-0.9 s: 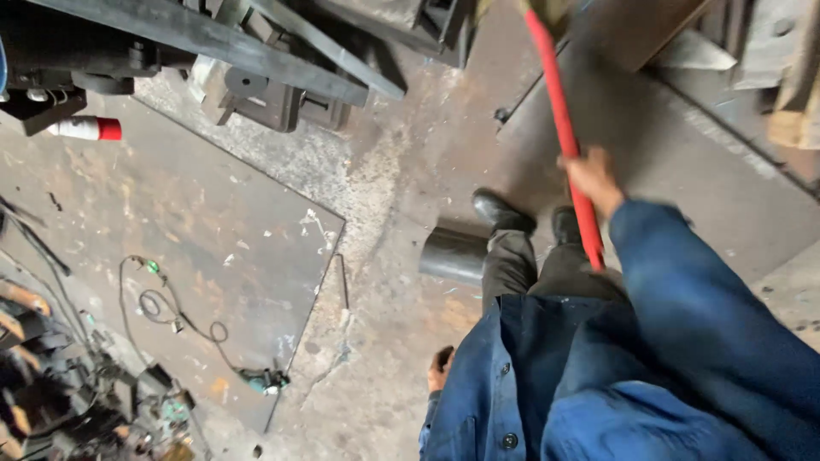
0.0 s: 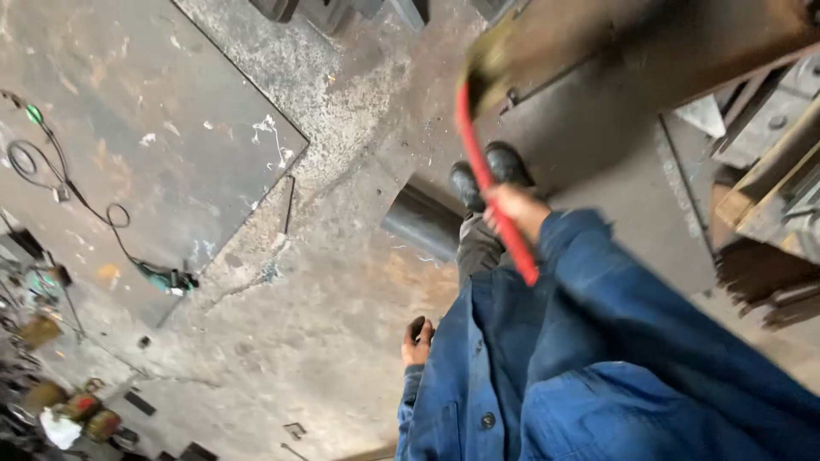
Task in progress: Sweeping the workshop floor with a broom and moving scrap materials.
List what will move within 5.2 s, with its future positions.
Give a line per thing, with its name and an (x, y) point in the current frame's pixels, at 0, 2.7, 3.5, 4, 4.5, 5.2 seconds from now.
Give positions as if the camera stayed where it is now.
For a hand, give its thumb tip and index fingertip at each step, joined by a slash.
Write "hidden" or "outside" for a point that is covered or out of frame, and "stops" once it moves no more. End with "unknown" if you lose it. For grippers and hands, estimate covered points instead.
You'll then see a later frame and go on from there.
red-handled straw broom: (477, 154) hidden hidden hidden (391, 142) (430, 150)
left hand: (426, 320)/(422, 315) (420, 331)/(421, 327) (421, 333)/(422, 330) (419, 332)/(419, 330) (426, 346)/(428, 345) (433, 329)/(433, 327)

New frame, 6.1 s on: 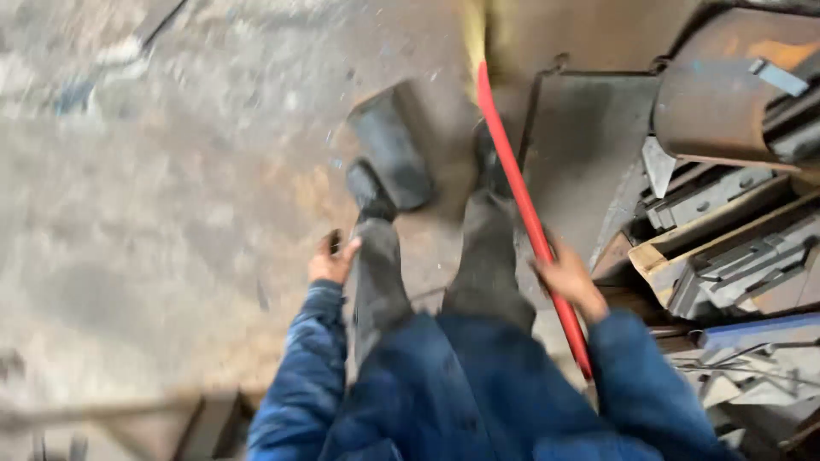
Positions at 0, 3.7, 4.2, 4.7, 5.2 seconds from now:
red-handled straw broom: (501, 141) hidden hidden (545, 277) (489, 283)
dark gray metal block: (392, 147) (413, 190) (500, 138) (618, 19) (618, 19)
left hand: (358, 248)/(335, 238) (428, 195)/(403, 172) (571, 150)/(535, 133) (522, 175)/(509, 156) (240, 230)/(228, 215)

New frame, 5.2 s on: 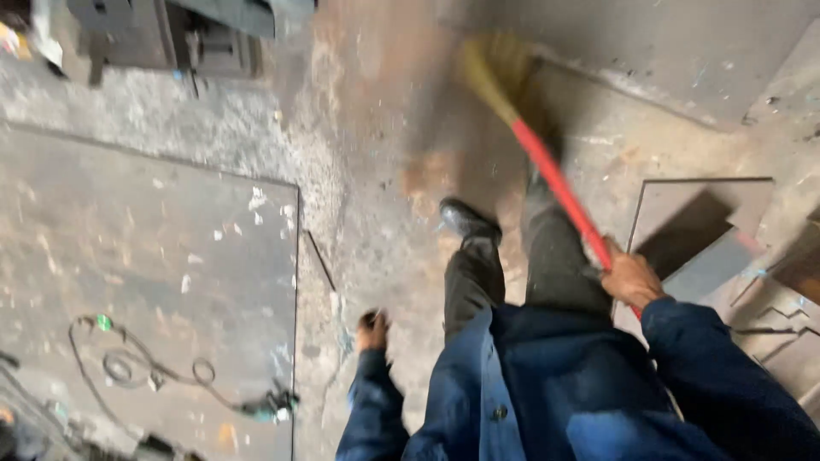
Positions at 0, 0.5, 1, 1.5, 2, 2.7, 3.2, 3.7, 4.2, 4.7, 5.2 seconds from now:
red-handled straw broom: (534, 150) (559, 203) (675, 266) (546, 177) (543, 204) (688, 302) (702, 319) (510, 340) (510, 261) (400, 278) (437, 230)
left hand: (382, 307)/(376, 306) (426, 386)/(421, 380) (432, 401)/(421, 392) (381, 373)/(378, 366) (299, 254)/(294, 247) (516, 195)/(506, 175) outside (736, 50)/(740, 35) (719, 38)/(726, 29) (734, 63)/(742, 56) outside
right hand: (606, 268)/(611, 233) (595, 299)/(595, 288) (679, 400)/(688, 357) (531, 249)/(535, 242) (543, 285)/(545, 272) (615, 358)/(601, 346) (640, 320)/(637, 308) (507, 294)/(505, 291) (478, 218)/(477, 209) (411, 204)/(409, 203) (436, 178)/(435, 175)

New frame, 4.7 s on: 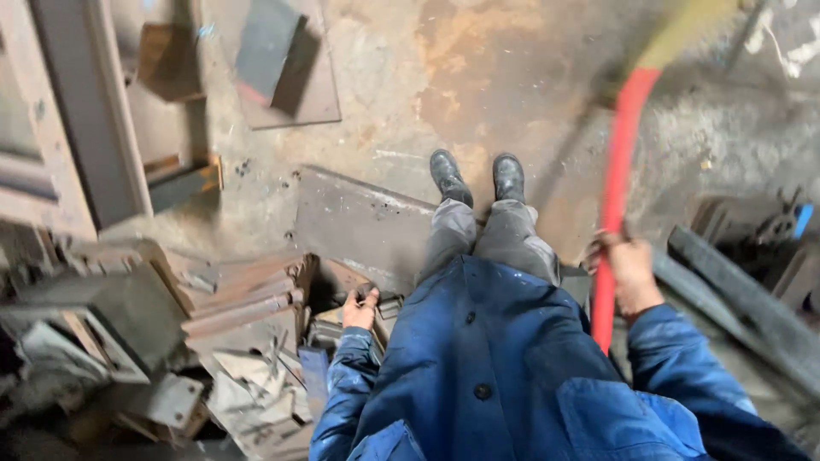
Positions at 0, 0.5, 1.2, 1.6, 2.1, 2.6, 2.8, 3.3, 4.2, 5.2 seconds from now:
red-handled straw broom: (625, 128) (561, 153) (532, 147) (664, 148) (359, 42) outside outside outside outside outside
left hand: (375, 290)/(370, 288) (313, 262)/(308, 257) (318, 264)/(313, 259) (323, 272)/(316, 271) (304, 172)/(299, 166) (306, 212)/(306, 215) (268, 171)/(264, 176) (108, 59)/(119, 70) (123, 31)/(132, 43) outside
right hand: (598, 233)/(598, 230) (561, 218)/(560, 216) (538, 225)/(538, 226) (601, 218)/(601, 216) (447, 132)/(445, 125) (395, 2)/outside outside outside outside outside

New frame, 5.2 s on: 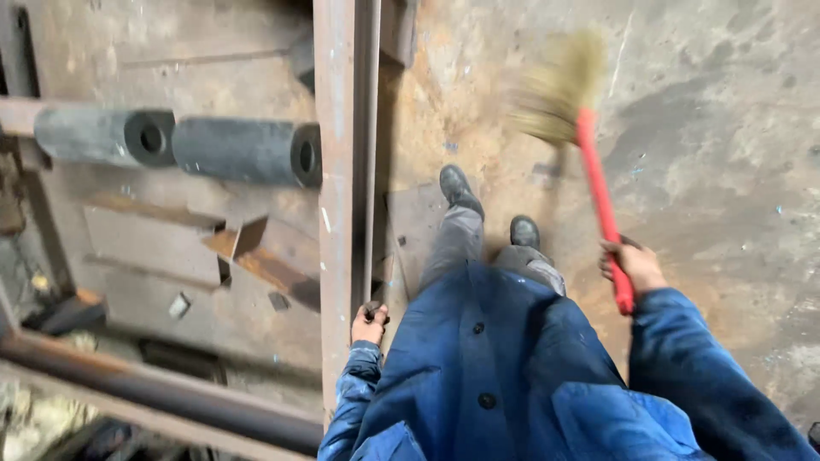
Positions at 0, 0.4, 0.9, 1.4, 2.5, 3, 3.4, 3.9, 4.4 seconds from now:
red-handled straw broom: (591, 154) (613, 111) outside outside outside outside outside outside outside
left hand: (384, 307)/(379, 304) (364, 227)/(356, 219) (359, 138)/(351, 128) outside outside outside outside outside outside
right hand: (602, 242)/(602, 243) (591, 229)/(602, 215) (519, 86)/(519, 89) (667, 60)/(672, 57) outside outside outside outside outside

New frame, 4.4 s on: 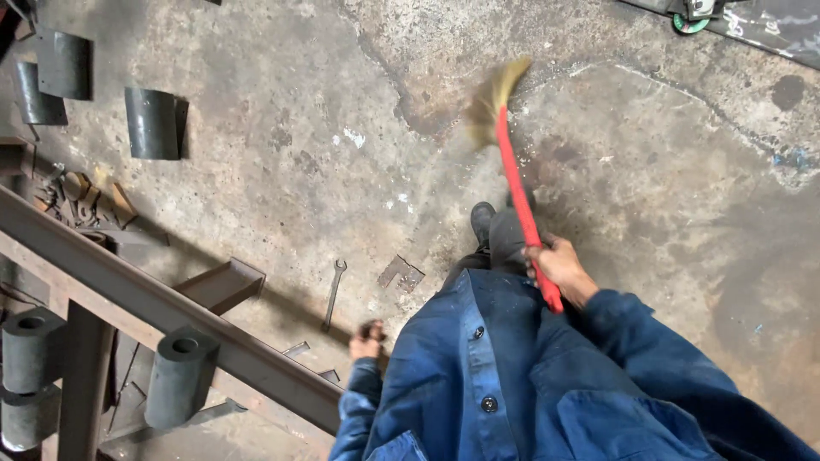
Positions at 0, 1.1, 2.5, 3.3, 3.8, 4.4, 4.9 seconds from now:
red-handled straw broom: (510, 164) outside outside (480, 26) outside outside outside
left hand: (381, 318)/(380, 317) (361, 171)/(360, 169) (351, 81)/(347, 82) (362, 114)/(358, 114) (352, 133)/(349, 134) (431, 63)/(425, 64) (564, 58)/(551, 58)
right hand: (524, 248)/(526, 244) (559, 48)/(551, 55) (605, 76)/(598, 81) (542, 92)/(530, 105) (633, 56)/(629, 59) (714, 64)/(695, 63) outside

